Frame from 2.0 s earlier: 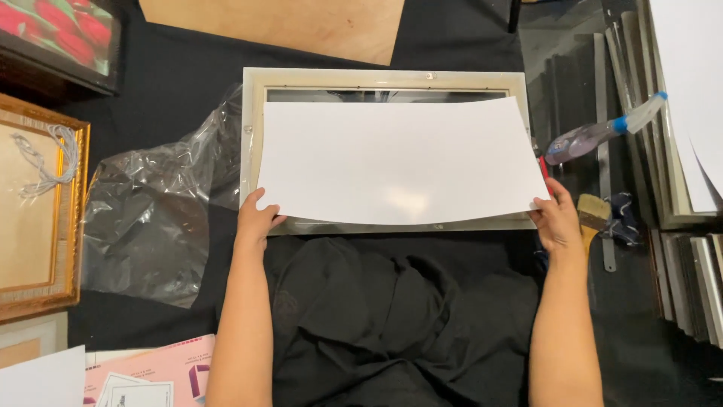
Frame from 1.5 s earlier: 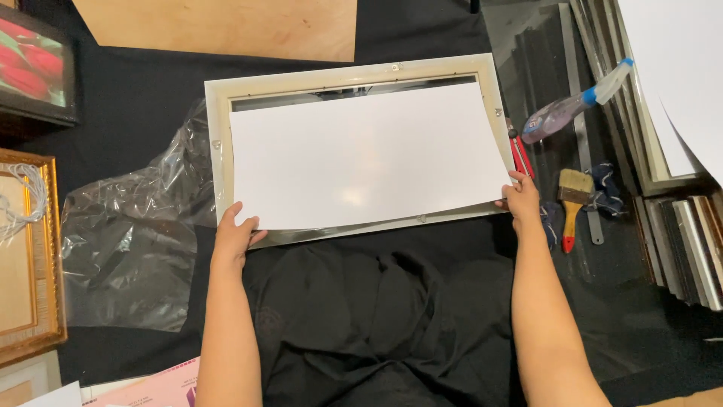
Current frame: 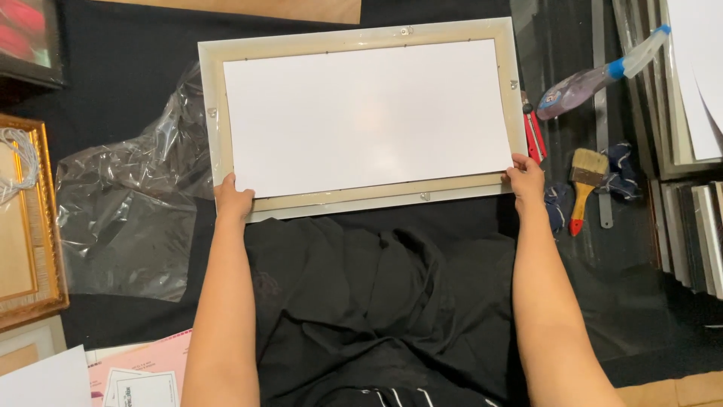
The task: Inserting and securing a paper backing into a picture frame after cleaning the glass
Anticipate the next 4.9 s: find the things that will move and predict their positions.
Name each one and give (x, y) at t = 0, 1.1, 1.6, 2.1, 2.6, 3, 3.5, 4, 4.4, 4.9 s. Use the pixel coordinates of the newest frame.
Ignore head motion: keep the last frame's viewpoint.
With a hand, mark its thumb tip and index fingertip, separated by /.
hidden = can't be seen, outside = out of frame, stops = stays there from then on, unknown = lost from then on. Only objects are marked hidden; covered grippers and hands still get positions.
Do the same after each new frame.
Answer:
left hand: (248, 192)/(230, 176) (250, 211)/(256, 185) (308, 207)/(315, 180) (330, 218)/(335, 184) (329, 218)/(335, 183) (328, 218)/(335, 184) (328, 217)/(334, 184) (284, 179)/(257, 163) (278, 181)/(248, 171) (278, 177)/(249, 166)

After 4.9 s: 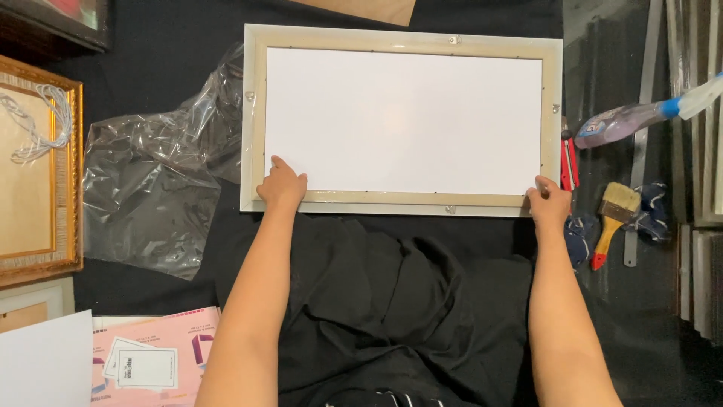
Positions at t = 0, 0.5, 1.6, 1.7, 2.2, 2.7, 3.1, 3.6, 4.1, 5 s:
left hand: (301, 174)/(272, 159) (282, 103)/(270, 82) (325, 96)/(322, 70) (331, 99)/(326, 70) (314, 152)/(290, 115) (264, 195)/(259, 165) (273, 200)/(270, 171) (333, 204)/(345, 185) (335, 207)/(346, 184) (320, 205)/(296, 170)
right hand: (528, 191)/(538, 178) (528, 190)/(536, 179) (523, 185)/(532, 172) (523, 186)/(531, 174) (530, 188)/(532, 181) (520, 197)/(526, 179) (516, 200)/(520, 181) (450, 211)/(457, 186) (438, 223)/(436, 193) (450, 202)/(454, 191)

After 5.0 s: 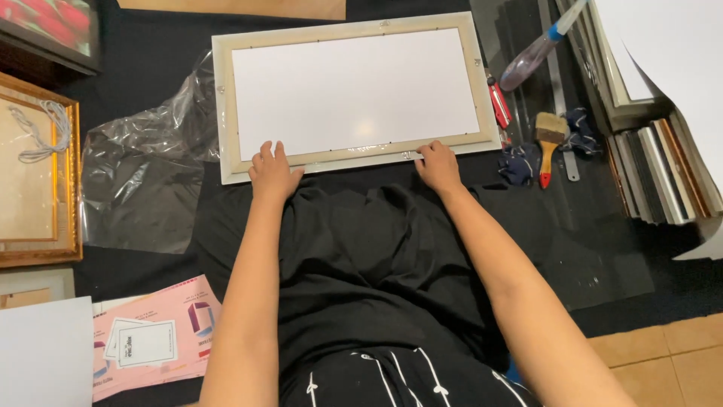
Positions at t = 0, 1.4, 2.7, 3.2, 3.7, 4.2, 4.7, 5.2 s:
blue tape dispenser: hidden outside outside outside outside (548, 115) (564, 81) (558, 111)
spray bottle with blue nozzle: (539, 50) (539, 50) (539, 50) (539, 50) (539, 50) (551, 61) (547, 57) (549, 73)
left hand: (301, 172)/(277, 146) (388, 39)/(380, 18) (386, 43)/(382, 20) (386, 44)/(383, 21) (379, 42)/(374, 15) (541, 87)/(556, 47) (547, 72)/(548, 50) (483, 92)/(482, 68)
right hand: (418, 161)/(420, 152) (467, 80)/(466, 81) outside outside (507, 17)/(533, 3) (539, 147)/(566, 143) (541, 110)/(563, 115) (554, 120)/(545, 130)

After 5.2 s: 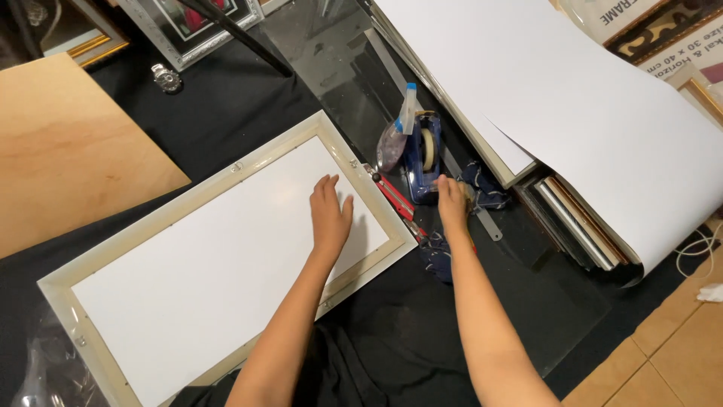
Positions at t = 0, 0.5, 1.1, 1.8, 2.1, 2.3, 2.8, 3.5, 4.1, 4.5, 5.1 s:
white paper backing sheet: (232, 266) (232, 266) (232, 266) (232, 266) (232, 266) (232, 266) (232, 266) (232, 266) (232, 266) (252, 263) (256, 258)
left hand: (353, 198)/(340, 175) (428, 271)/(424, 272) (276, 338)/(274, 335) outside/(150, 395) outside/(161, 388) outside/(160, 387) (183, 396)/(160, 391) (187, 388)/(172, 393) (193, 383)/(182, 386) (199, 378)/(170, 399) (209, 361)/(173, 390)
right hand: (440, 176)/(437, 183) (462, 229)/(446, 231) (422, 220)/(421, 221) (405, 250)/(411, 239) (387, 258)/(399, 240) (386, 256)/(401, 237) (379, 254)/(401, 238) (369, 253)/(402, 237) (348, 263)/(401, 242) (347, 263)/(404, 239) (352, 252)/(400, 235)

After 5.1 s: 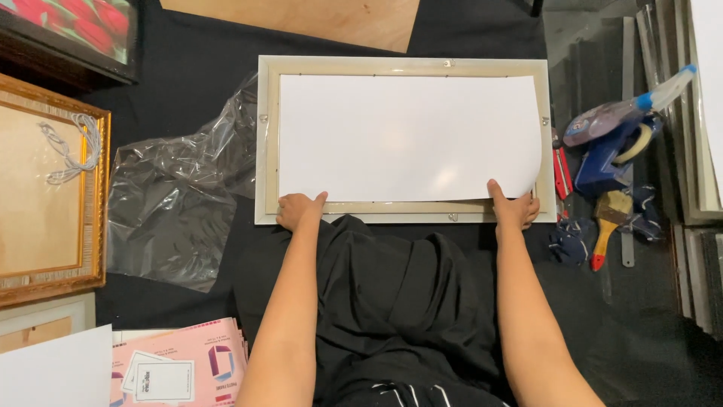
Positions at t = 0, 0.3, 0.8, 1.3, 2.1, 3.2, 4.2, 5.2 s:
white paper backing sheet: (408, 137) (410, 139) (411, 139) (409, 143) (409, 143) (398, 142) (448, 158) (270, 92)
left hand: (325, 194)/(283, 200) (322, 195)/(285, 201) (317, 201)/(281, 199) (400, 200)/(386, 165) (349, 196)/(328, 171) (316, 202)/(287, 185) (374, 199)/(369, 197) outside
right hand: (490, 179)/(531, 193) (528, 182)/(552, 191) (533, 185)/(552, 183) (484, 178)/(514, 155) (455, 192)/(471, 162) (519, 199)/(537, 190) (615, 204)/(628, 190) (486, 60)/(512, 26)

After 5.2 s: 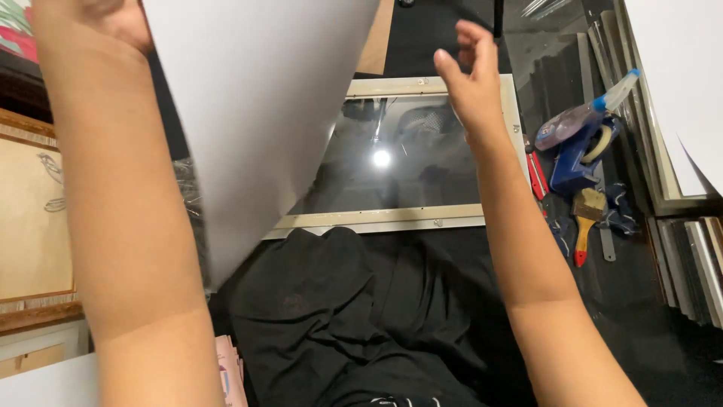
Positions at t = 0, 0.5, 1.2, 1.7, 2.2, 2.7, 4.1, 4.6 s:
white paper backing sheet: (254, 96) (340, 88) (380, 165) (383, 160) (395, 157) (384, 150) stops
left hand: (212, 8)/outside (331, 11)/outside (296, 145)/(288, 134) (261, 205)/(247, 204) (261, 212)/(250, 203) (357, 219)/(347, 193) (377, 242)/(383, 204) (375, 245)/(381, 205)
right hand: (442, 62)/(461, 32) (519, 28)/(522, 18) (508, 170)/(514, 167) (518, 169)/(523, 167) (522, 178)/(528, 175) (499, 208)/(505, 190) (583, 171)/(579, 173) (572, 172)/(577, 172)

